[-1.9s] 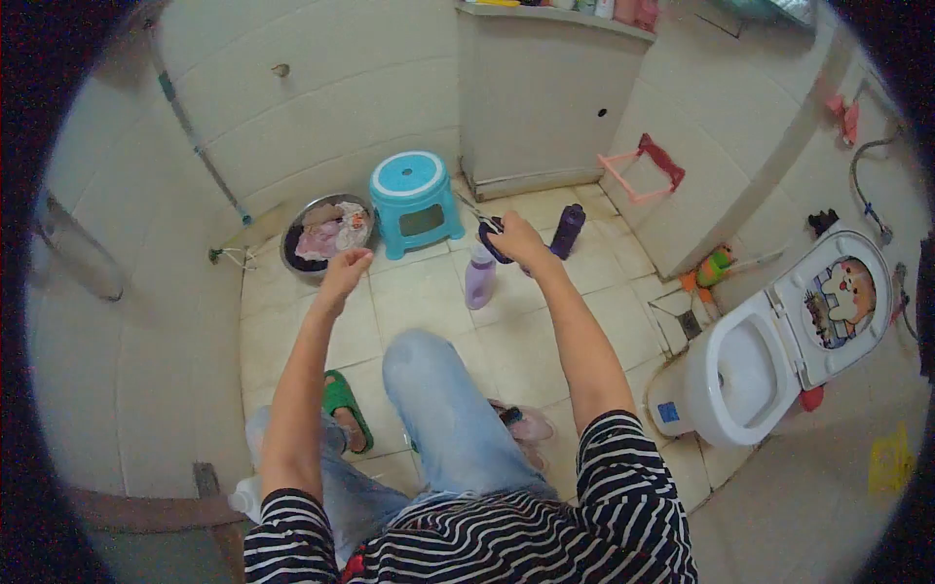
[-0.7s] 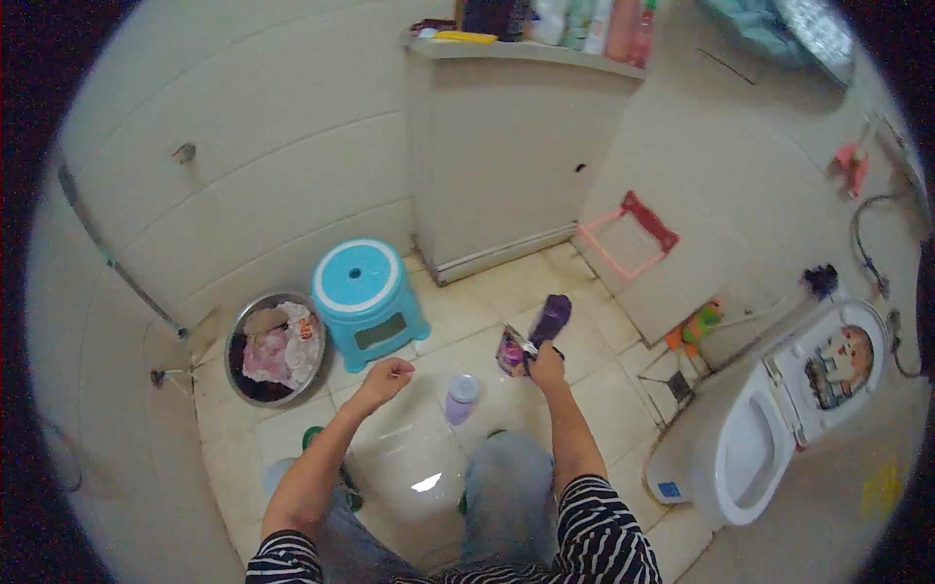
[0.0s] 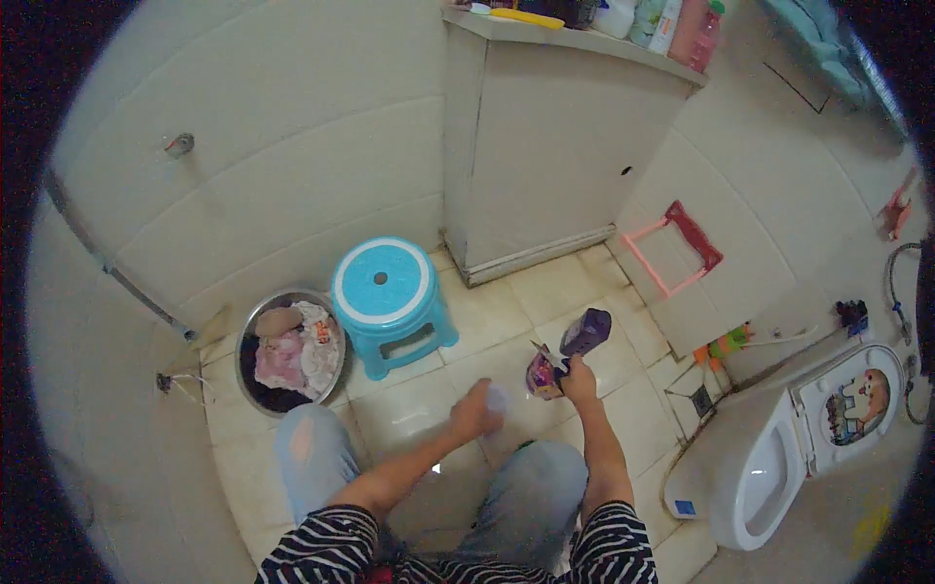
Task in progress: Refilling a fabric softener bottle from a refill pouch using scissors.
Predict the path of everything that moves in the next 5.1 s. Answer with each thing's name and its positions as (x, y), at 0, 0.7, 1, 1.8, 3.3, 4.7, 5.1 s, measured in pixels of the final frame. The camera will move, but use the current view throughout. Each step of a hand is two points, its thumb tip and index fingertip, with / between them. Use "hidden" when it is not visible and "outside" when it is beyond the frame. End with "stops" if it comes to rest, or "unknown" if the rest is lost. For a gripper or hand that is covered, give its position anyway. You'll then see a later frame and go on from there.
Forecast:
dark-handled scissors: (558, 366) (490, 306) (425, 303) (422, 339) (447, 265) (591, 317) (626, 348)
light purple softener bottle: (494, 410) (459, 358) (396, 365) (312, 316) (376, 343) stops
translucent bottle cap: (497, 397) (415, 305) (344, 286) (290, 270) (420, 277) (414, 333) (414, 333)
blue plastic stool: (390, 299) (390, 299) (390, 299) (395, 302) (410, 367) stops
left hand: (501, 417)/(488, 382) (421, 329)/(419, 283) (357, 309)/(364, 267) (304, 289)/(288, 257) (380, 352)/(371, 286) (458, 327)/(460, 303) (546, 394)/(552, 386)
right hand: (564, 376)/(572, 363) (476, 327)/(487, 303) (403, 324)/(416, 302) (421, 325)/(420, 331) (417, 265)/(432, 264) (576, 312)/(587, 322) (615, 343)/(623, 354)

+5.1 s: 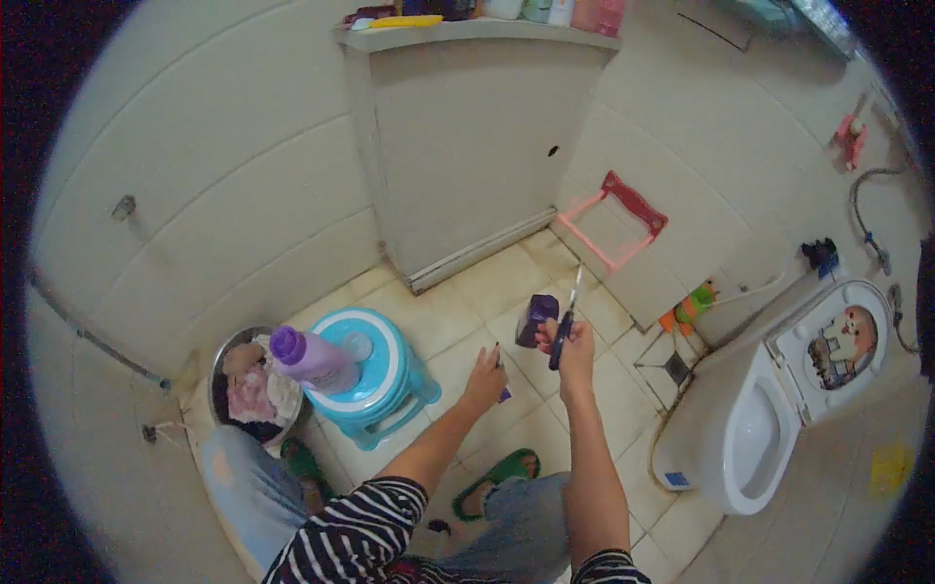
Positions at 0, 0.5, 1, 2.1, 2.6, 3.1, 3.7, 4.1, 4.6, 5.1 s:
dark-handled scissors: (565, 324) (503, 338) (405, 355) (366, 293) (404, 340) (395, 351) stops
purple softener refill pouch: (501, 383) (473, 410) (362, 414) (305, 374) (297, 374) (301, 374) stops
left hand: (501, 384)/(507, 374) (464, 397)/(464, 391) (357, 374)/(348, 364) (254, 344)/(283, 342) (233, 345)/(264, 333) (242, 341)/(271, 336) (245, 342)/(273, 338) (247, 342)/(273, 337) (245, 344)/(273, 339) (253, 339)/(283, 337)
right hand: (551, 321)/(563, 331) (497, 353)/(513, 341) (378, 375)/(412, 354) (334, 325)/(354, 306) (384, 358)/(396, 333) (380, 379)/(392, 350) (376, 376)/(390, 353) (375, 374)/(398, 351) (375, 378)/(408, 352) (370, 379)/(396, 351)

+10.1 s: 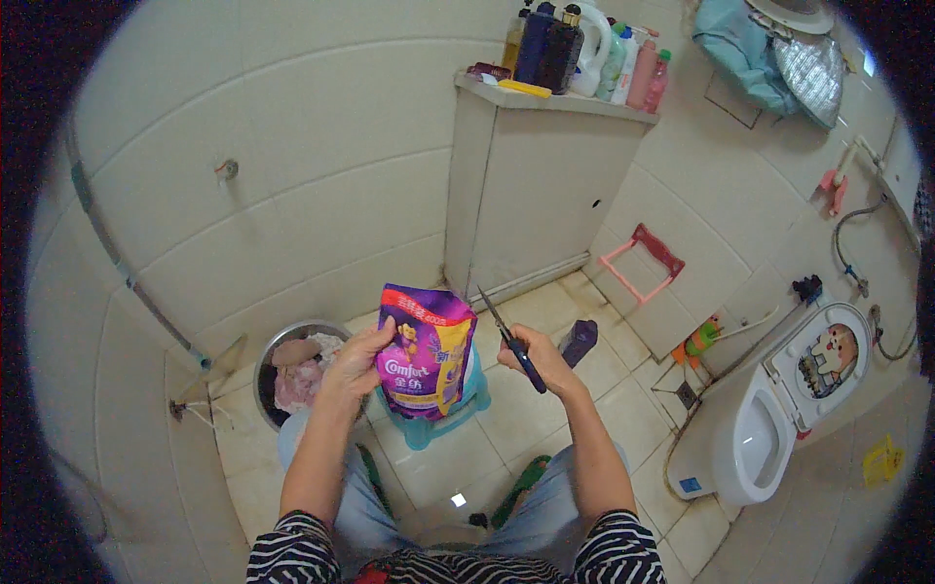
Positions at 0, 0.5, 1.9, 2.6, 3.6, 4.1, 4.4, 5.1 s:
dark-handled scissors: (513, 343) (499, 357) (510, 344) (494, 348) (625, 158) (611, 116) (602, 109) (614, 104)
purple softener refill pouch: (425, 350) (393, 343) (418, 309) (393, 319) (540, 217) (555, 213) (552, 215) (547, 217)
left hand: (391, 320)/(413, 323) (351, 319)/(372, 316) (369, 272)/(393, 274) (353, 290)/(373, 290) (510, 173)/(524, 185) (532, 174)/(544, 186) (528, 179)/(540, 192) (526, 179)/(538, 191)
right hand: (495, 356)/(511, 353) (500, 373)/(506, 365) (510, 358)/(514, 356) (505, 354)/(505, 348) (630, 168)/(631, 162) (629, 124)/(629, 121) (615, 109)/(614, 107) (597, 162)/(589, 158)

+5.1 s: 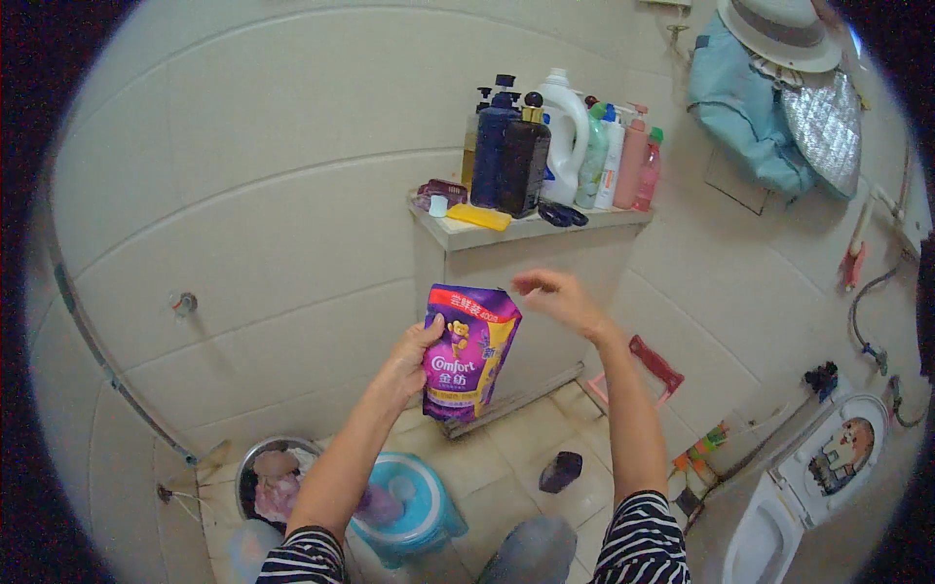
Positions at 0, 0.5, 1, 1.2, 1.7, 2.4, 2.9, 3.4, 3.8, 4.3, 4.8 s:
light purple softener bottle: (377, 504) (377, 504) (377, 504) (377, 504) (377, 504) (377, 504) (377, 504) (377, 504) (377, 504) (357, 507) (351, 492)
purple softener refill pouch: (467, 352) (446, 373) (376, 388) (359, 385) (365, 358) (366, 379) (392, 450) (403, 567) (407, 557) (428, 547) (423, 540)
small purple pouch corner: hidden (499, 319) (491, 276) (491, 282) (488, 217) hidden hidden hidden hidden hidden hidden
left hand: (443, 313)/(463, 323) (414, 332)/(436, 340) (349, 350)/(369, 358) (329, 349)/(351, 353) (334, 328)/(353, 334) (327, 336)/(356, 340) (377, 456)/(403, 440) (434, 576)/(428, 550) (445, 574)/(434, 551) (357, 510)/(320, 459) (385, 507)/(371, 499)
right hand: (529, 288)/(524, 283) (500, 325)/(492, 325) (500, 284)/(506, 277) (504, 287)/(510, 283) (495, 218)/(497, 213) (444, 332)/(451, 312) (386, 541)/(420, 455) outside/(412, 557) (447, 551)/(431, 562) (470, 532)/(455, 528) (467, 525)/(452, 525)

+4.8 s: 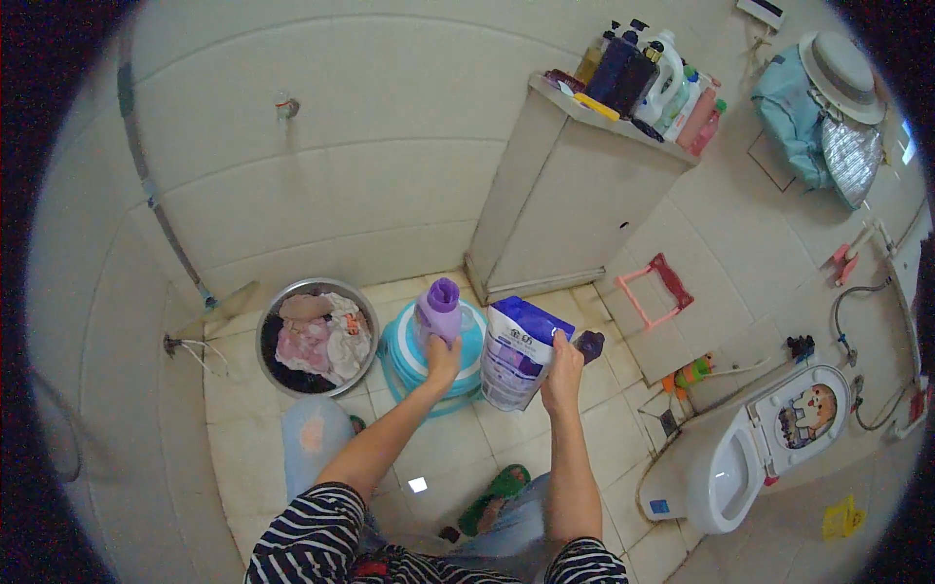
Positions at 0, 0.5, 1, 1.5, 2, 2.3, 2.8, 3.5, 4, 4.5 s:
left hand: (463, 338)/(448, 332) (475, 369)/(453, 353) (511, 377)/(515, 354) (515, 370)/(521, 362) (515, 369)/(524, 363) (513, 365)/(525, 362) (519, 364)/(534, 362) stops
right hand: (564, 336)/(546, 340) (564, 330)/(545, 337) (562, 307)/(543, 310) (548, 295)/(534, 308) (541, 291)/(530, 309) (539, 289)/(527, 306) (526, 294)/(523, 300) (517, 311)/(521, 300) stops

